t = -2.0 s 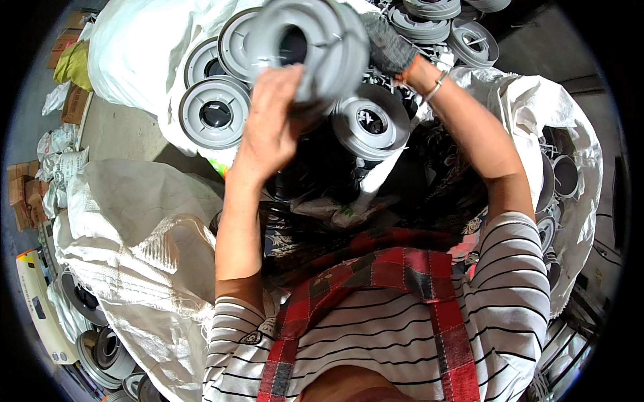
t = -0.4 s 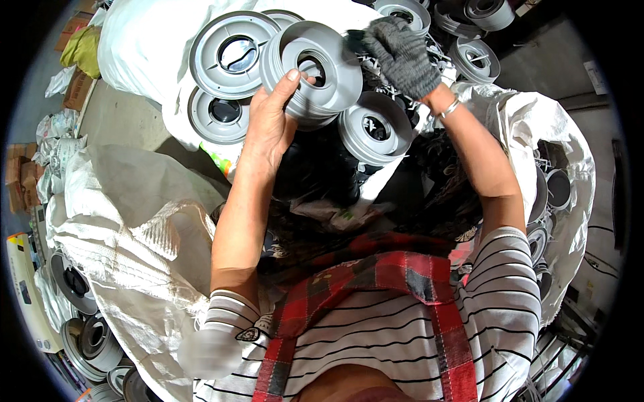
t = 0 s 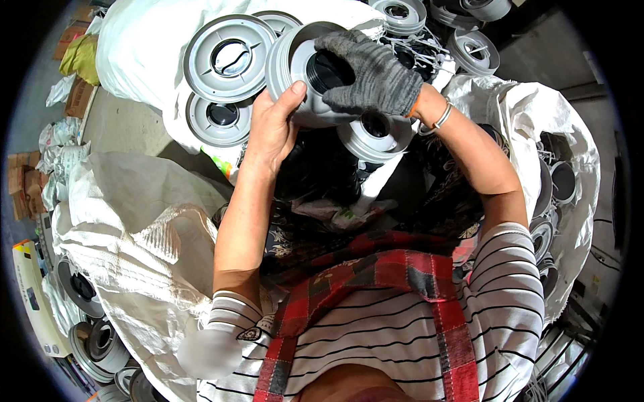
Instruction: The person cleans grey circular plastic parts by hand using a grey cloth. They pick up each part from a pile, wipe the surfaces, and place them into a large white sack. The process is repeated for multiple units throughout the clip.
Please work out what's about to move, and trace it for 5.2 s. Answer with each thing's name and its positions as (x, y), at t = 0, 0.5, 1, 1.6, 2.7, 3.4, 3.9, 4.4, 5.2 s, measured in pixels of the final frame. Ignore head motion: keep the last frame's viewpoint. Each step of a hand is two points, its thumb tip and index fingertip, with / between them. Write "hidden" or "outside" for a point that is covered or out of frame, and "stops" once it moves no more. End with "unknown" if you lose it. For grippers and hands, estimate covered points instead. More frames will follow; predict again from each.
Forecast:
grey round plastic part: (310, 74) (306, 67) (339, 67) (252, 20) (231, 62) stops
grey round plastic part: (375, 131) (375, 131) (375, 131) (371, 122) (319, 84) (328, 91) (338, 64) (222, 35) (283, 137)
grey round plastic part: (474, 52) (474, 52) (474, 52) (474, 52) (474, 52) (474, 52) (474, 52) (466, 49) (327, 72)
black threaded cap: (328, 72) (332, 67) (321, 61) (251, 13) (231, 61) (231, 61) (231, 61) hidden hidden
black threaded cap: hidden hidden hidden hidden (383, 70) (335, 96) (275, 61) (214, 34) (248, 46)
left hand: (296, 81)/(305, 70) (327, 105)/(312, 77) (325, 121)/(324, 66) (267, 68)/(258, 41) (301, 81)/(314, 82) (303, 85)/(318, 83) (337, 118)/(327, 84) (246, 64)/(220, 38) (326, 83)/(329, 70)
right hand: (330, 90)/(326, 38) (327, 91)/(326, 49) (342, 94)/(325, 59) (354, 138)/(357, 129) (390, 65)/(391, 57) (343, 107)/(324, 77) (347, 57)/(330, 52) (452, 48)/(454, 44) (371, 103)/(363, 90)

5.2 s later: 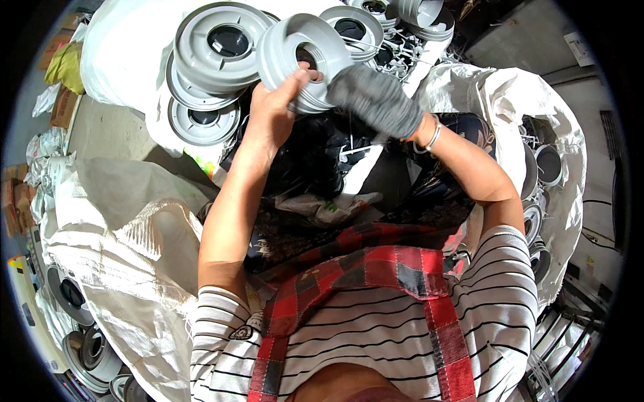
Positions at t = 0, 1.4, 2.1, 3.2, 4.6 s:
grey round plastic part: (304, 62) (320, 96) (314, 96) (210, 64) (212, 64)
grey round plastic part: (374, 9) (374, 9) (374, 9) (374, 9) (287, 66)
black threaded cap: hidden (333, 100) (322, 103) (208, 65) (212, 64)
left hand: (304, 74)/(307, 62) (310, 83)/(330, 95) (309, 86)/(318, 93) (254, 76)/(226, 53) (287, 74)/(295, 69)
right hand: (349, 92)/(341, 80) (342, 109)/(326, 74) (334, 116)/(312, 82) (371, 32)/(372, 23) (361, 106)/(365, 99)

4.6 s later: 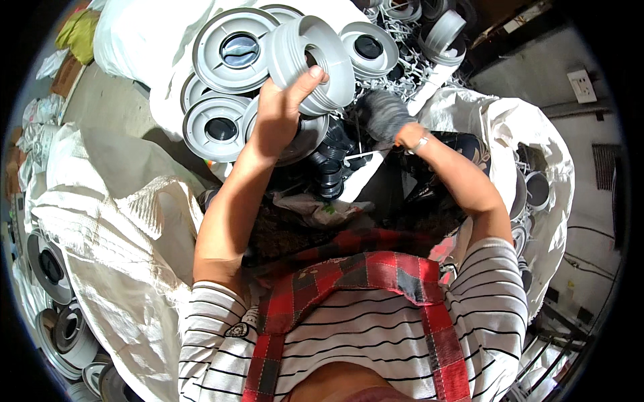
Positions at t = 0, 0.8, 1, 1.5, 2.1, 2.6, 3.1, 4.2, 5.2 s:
grey round plastic part: (312, 65) (325, 85) (327, 78) (354, 70) (358, 69) (231, 25) (215, 37) (263, 74) hidden
grey round plastic part: (367, 49) (367, 49) (367, 49) hidden hidden (367, 45) (363, 11) (311, 36) hidden
black threaded cap: hidden (344, 86) (346, 76) (345, 56) (294, 32) (244, 16) (218, 28) hidden hidden
left hand: (320, 71)/(325, 68) (327, 77)/(336, 73) (341, 87)/(338, 83) (355, 121)/(352, 75) (328, 118)/(341, 69) (240, 58)/(231, 38) (184, 57)/(195, 45) (221, 97)/(215, 83) unknown
right hand: (370, 116)/(374, 110) (343, 103)/(334, 59) (338, 95)/(343, 53) (371, 62)/(351, 55) (371, 61)/(353, 42) (363, 61)/(372, 53) (355, 37)/(363, 28) (339, 112)/(331, 69) unknown

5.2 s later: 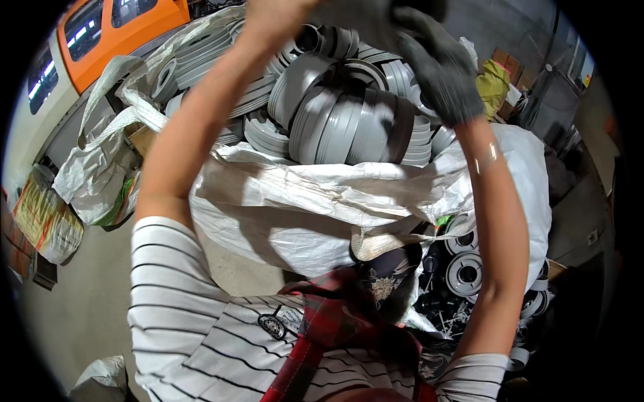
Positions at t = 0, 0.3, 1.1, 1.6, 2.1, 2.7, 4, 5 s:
grey round plastic part: (466, 268) (466, 268) (466, 268) (466, 268) (466, 268) (458, 275) (458, 246) (463, 244)
grey round plastic part: (347, 10) (245, 30) hidden hidden hidden hidden hidden hidden
grey round plastic part: (408, 15) (357, 47) hidden hidden hidden hidden hidden hidden
grey round plastic part: (484, 280) (484, 280) (484, 280) (484, 280) (484, 280) (476, 272) (471, 226) (471, 221)
grey round plastic part: (511, 262) (511, 262) (511, 262) (511, 262) (511, 262) (511, 262) (507, 228) (495, 243)
large white woven sack: (312, 196) (312, 196) (307, 153) (326, 185) stops
left hand: outside (261, 68)/(249, 38) (219, 112)/(237, 65) (345, 278)/(375, 227) (450, 309)/(460, 295) (464, 267)/(452, 245) (455, 219)/(461, 230) (461, 223)/(462, 229)
right hand: (402, 52)/(398, 32) (355, 70)/(370, 34) (410, 137)/(398, 126) (501, 209)/(500, 200) (492, 276)/(496, 285) (480, 282)/(482, 281) (504, 244)/(507, 235) (504, 254)/(502, 248)

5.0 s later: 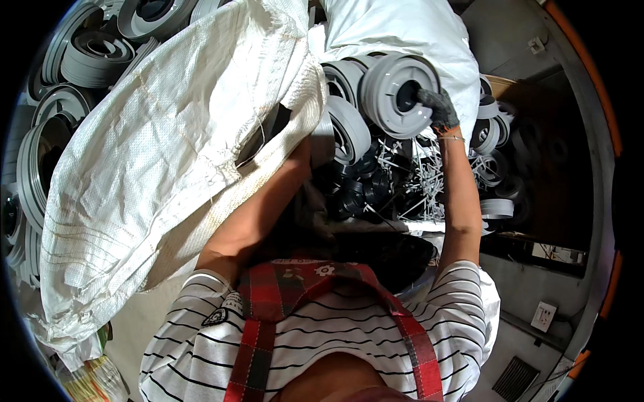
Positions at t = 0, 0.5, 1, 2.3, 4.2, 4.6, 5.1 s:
grey round plastic part: (340, 131) (446, 163) hidden hidden hidden hidden hidden
grey round plastic part: (334, 92) (514, 109) hidden hidden hidden hidden hidden
grey round plastic part: (401, 94) (557, 208) hidden hidden hidden hidden hidden
grey round plastic part: hidden hidden hidden hidden (493, 136) (441, 170) (446, 162)
left hand: (315, 108)/(331, 106) (441, 163)/(422, 96) unknown
right hand: (423, 101)/(417, 94) (537, 182)/(547, 166) unknown

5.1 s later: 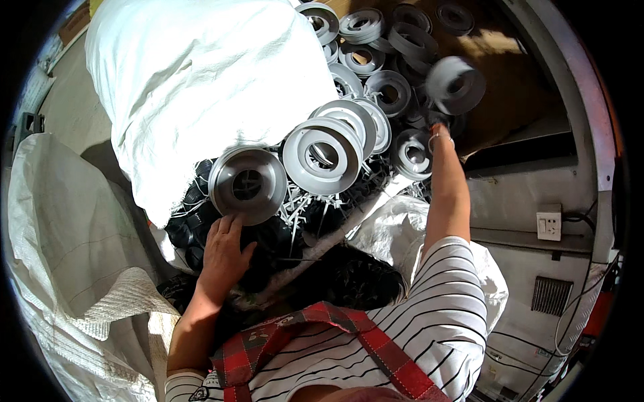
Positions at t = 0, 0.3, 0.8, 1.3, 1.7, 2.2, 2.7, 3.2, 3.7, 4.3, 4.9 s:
grey round plastic part: (248, 185) (208, 179) (193, 179) (198, 172) (193, 177) (194, 164) (198, 168) (175, 202) (167, 203) (169, 205) (147, 218)
grey round plastic part: (455, 85) (334, 96) (334, 96) (334, 96) (334, 96) (334, 96) (334, 96) (334, 96) (334, 96) (276, 135) hidden
grey round plastic part: hidden (408, 93) (378, 139) (378, 139) (378, 139) (378, 139) (378, 139) (378, 139) hidden hidden hidden
grey round plastic part: (413, 42) (413, 42) (413, 42) (399, 42) (378, 59) (333, 60) (333, 60) (333, 60) (333, 60) hidden hidden
grey round plastic part: (361, 25) (361, 25) (361, 25) (361, 25) (361, 25) (361, 25) (352, 37) hidden hidden hidden hidden
left hand: (250, 245)/(240, 218) (219, 226)/(206, 213) (213, 221)/(196, 202) (221, 231)/(202, 208) (225, 234)/(206, 210) (222, 236)/(204, 211) (213, 234)/(210, 221) (163, 219)/(169, 208) (145, 204)/(139, 203) (199, 216)/(171, 195) (175, 224)/(159, 206)
right hand: (422, 100)/(432, 98) (395, 118)/(417, 108) (409, 68)/(417, 69) (397, 71)/(408, 57) (389, 99)/(393, 85) (372, 15)/(385, 16) (370, 53)/(365, 49) (433, 75)/(430, 75) (300, 226)/(311, 206) (284, 182)/(285, 153) (271, 210)/(283, 195)

